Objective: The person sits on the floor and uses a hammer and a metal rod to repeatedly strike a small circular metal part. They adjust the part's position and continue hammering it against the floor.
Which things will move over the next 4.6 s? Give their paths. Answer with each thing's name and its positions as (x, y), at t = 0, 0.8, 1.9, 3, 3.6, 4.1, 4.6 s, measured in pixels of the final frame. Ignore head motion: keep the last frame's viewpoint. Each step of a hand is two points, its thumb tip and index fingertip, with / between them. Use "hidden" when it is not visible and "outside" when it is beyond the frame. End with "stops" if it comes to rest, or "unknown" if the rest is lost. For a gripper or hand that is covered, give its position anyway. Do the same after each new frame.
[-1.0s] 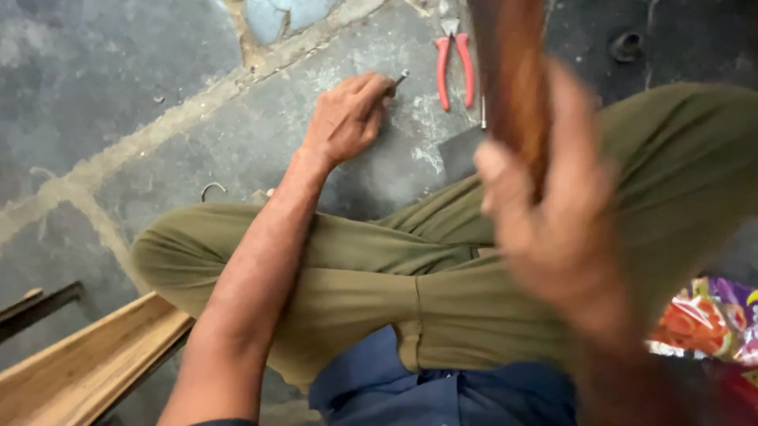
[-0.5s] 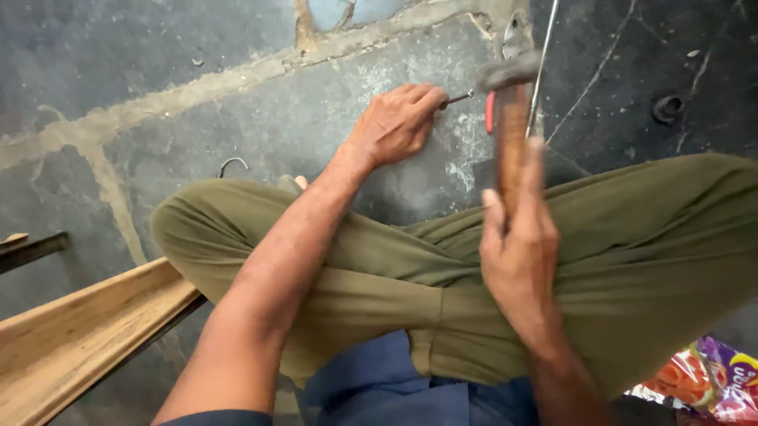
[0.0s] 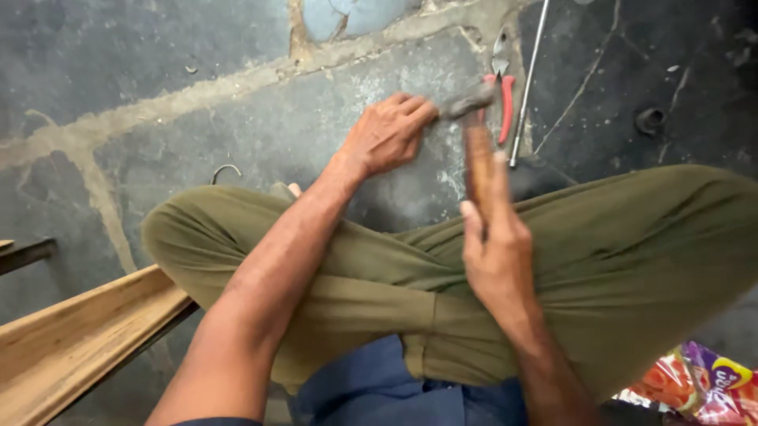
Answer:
ball-peen hammer with wooden handle: (477, 160) (564, 156) (568, 166) (564, 163) (529, 156) (651, 221) (520, 157)
short thin metal rod: (430, 154) (414, 212) (437, 112) (461, 105) (442, 114) (438, 117) (425, 97)
small cylindrical metal part: hidden (395, 130) (395, 130) (411, 137) hidden hidden (406, 137)
left hand: (420, 126)/(428, 116) (403, 215)/(398, 195) (409, 123)/(410, 115) (456, 120)/(457, 109) (435, 125)/(436, 115) (433, 125)/(429, 116) (427, 113)/(425, 103)
right hand: (464, 200)/(506, 142) (535, 198)/(572, 154) (543, 204)/(574, 161) (542, 199)/(571, 158) (504, 213)/(560, 173) (538, 230)/(614, 187) (496, 209)/(545, 166)

